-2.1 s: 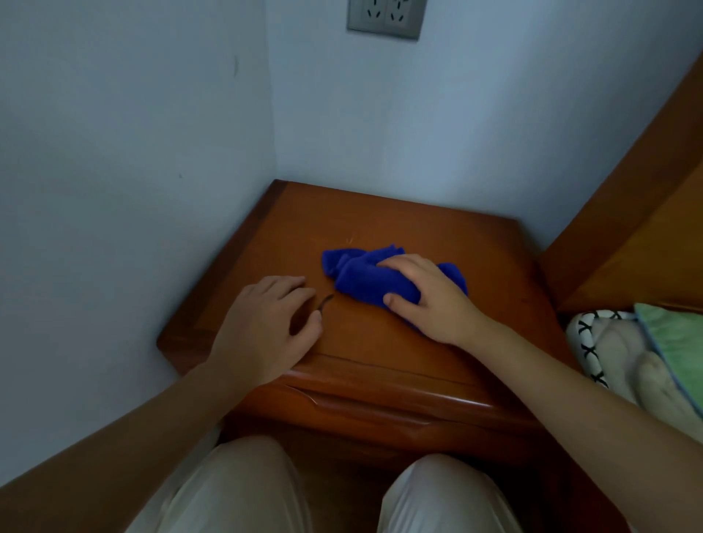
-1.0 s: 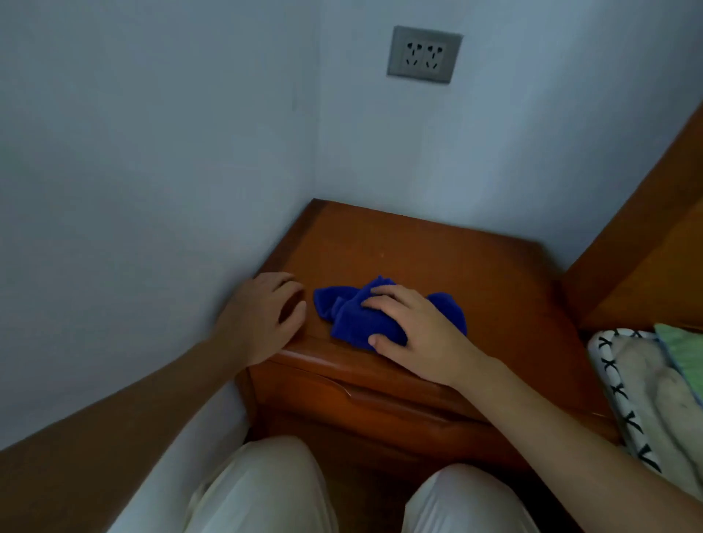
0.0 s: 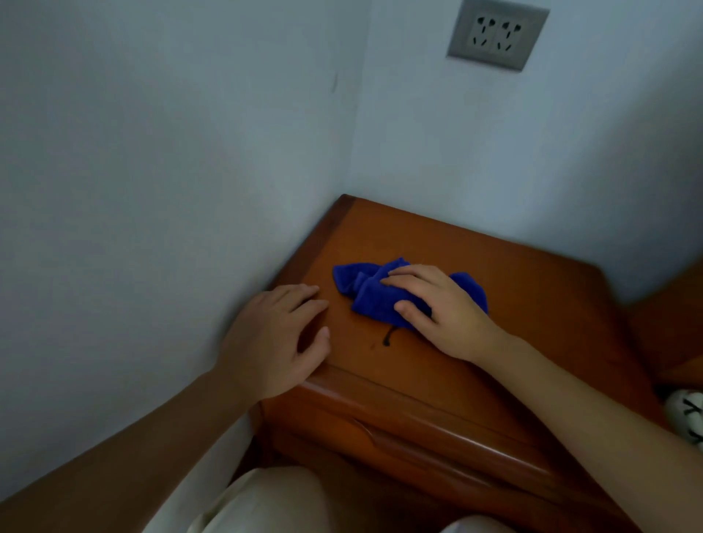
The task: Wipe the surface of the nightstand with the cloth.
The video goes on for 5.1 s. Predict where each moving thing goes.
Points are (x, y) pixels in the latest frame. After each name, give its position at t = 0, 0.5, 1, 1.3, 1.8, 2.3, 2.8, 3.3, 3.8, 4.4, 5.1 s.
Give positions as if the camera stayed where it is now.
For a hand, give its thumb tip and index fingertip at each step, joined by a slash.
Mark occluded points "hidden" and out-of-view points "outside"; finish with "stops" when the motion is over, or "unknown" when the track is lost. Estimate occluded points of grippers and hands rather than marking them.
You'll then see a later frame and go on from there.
blue cloth: (398, 295) (388, 305) (405, 256) (357, 271) (339, 239) (312, 300) (310, 287) (292, 322) (329, 356) (461, 399) (501, 406)
left hand: (322, 329)/(321, 308) (322, 330)/(321, 308) (322, 329)/(322, 309) (320, 331)/(320, 309) (319, 332)/(320, 311) (280, 404)/(278, 361) (268, 412)/(267, 371) (251, 434)/(252, 391) (260, 422)/(254, 370) (372, 404)/(367, 359) (407, 375)/(397, 340)
right hand: (398, 301)/(385, 279) (377, 323)/(370, 293) (393, 264)/(390, 241) (349, 283)/(340, 256) (326, 252)/(322, 233) (302, 322)/(288, 297) (295, 304)/(290, 277) (277, 344)/(264, 318) (317, 383)/(308, 344) (447, 423)/(443, 376) (483, 427)/(481, 385)

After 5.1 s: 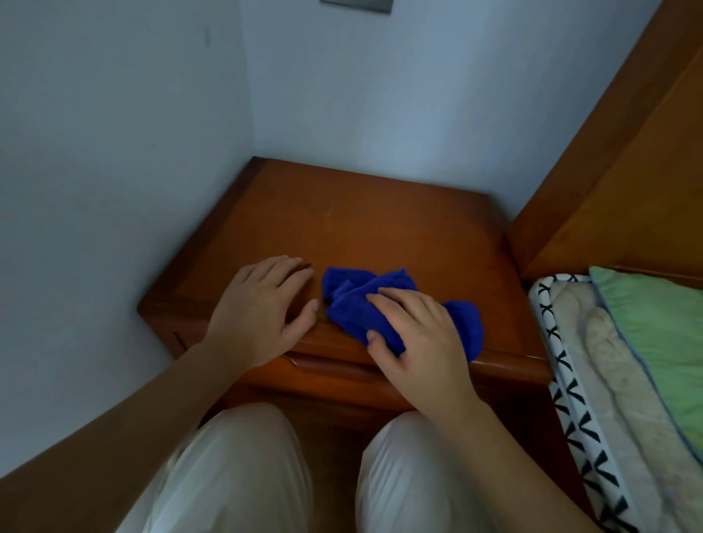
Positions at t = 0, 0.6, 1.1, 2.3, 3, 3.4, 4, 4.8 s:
blue cloth: (390, 310) (386, 307) (426, 317) (416, 214) (377, 209) (396, 222) (349, 228) (279, 171)
left hand: (311, 301)/(304, 276) (311, 301)/(306, 279) (312, 301)/(306, 279) (307, 301)/(304, 279) (306, 303)/(303, 280) (307, 303)/(304, 279) (260, 273)/(257, 262) (255, 277)/(254, 263)
right hand: (376, 329)/(375, 297) (368, 320)/(370, 289) (402, 329)/(404, 297) (397, 216)/(402, 201) (365, 212)/(369, 196) (383, 232)/(381, 215) (330, 238)/(328, 216) (264, 179)/(268, 165)

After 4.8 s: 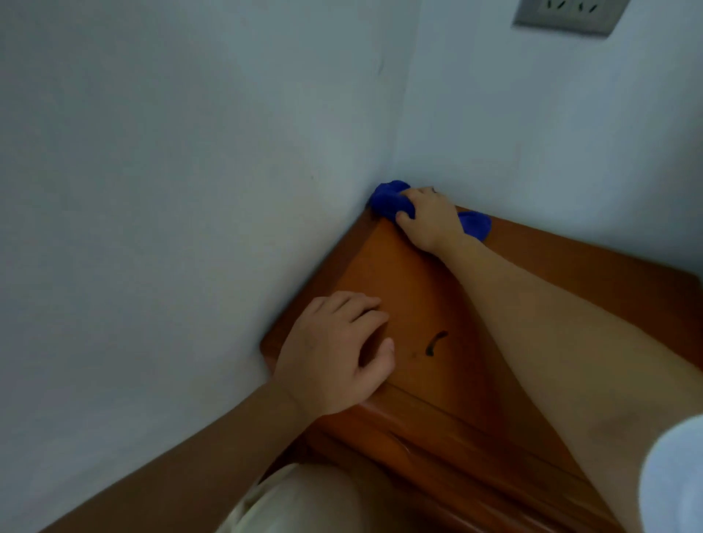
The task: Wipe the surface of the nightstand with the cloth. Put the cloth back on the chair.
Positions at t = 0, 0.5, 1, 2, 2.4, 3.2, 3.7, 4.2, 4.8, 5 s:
blue cloth: (415, 209) (444, 315) (552, 400) hidden hidden hidden hidden hidden hidden hidden
right hand: (399, 215)/(403, 200) (424, 333)/(420, 299) (525, 414)/(530, 359) unknown

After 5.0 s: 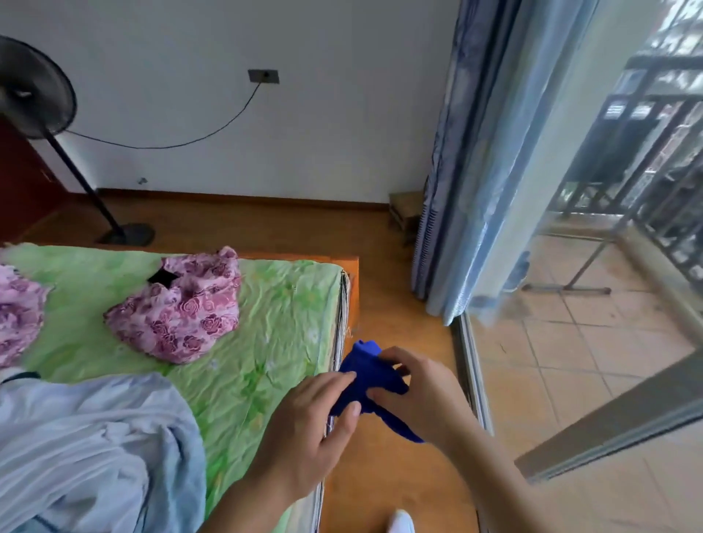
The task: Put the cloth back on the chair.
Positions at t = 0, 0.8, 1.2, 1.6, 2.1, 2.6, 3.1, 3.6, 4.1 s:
blue cloth: (369, 381) (399, 222) (406, 181) (417, 153) (400, 130) (387, 107) (401, 95) (421, 93) (429, 101)
left hand: (354, 399)/(356, 373) (390, 217)/(392, 217) (397, 176)/(401, 178) (413, 145)/(412, 150) (396, 123)/(396, 128) (384, 100)/(385, 106) (397, 88)/(399, 93) (416, 82)/(419, 92) (419, 96)/(425, 102)
right hand: (372, 392)/(374, 363) (399, 229)/(402, 217) (406, 187)/(410, 180) (416, 159)/(418, 154) (399, 135)/(401, 131) (387, 112)/(389, 108) (400, 98)/(402, 95) (420, 97)/(426, 96) (426, 103)/(434, 105)

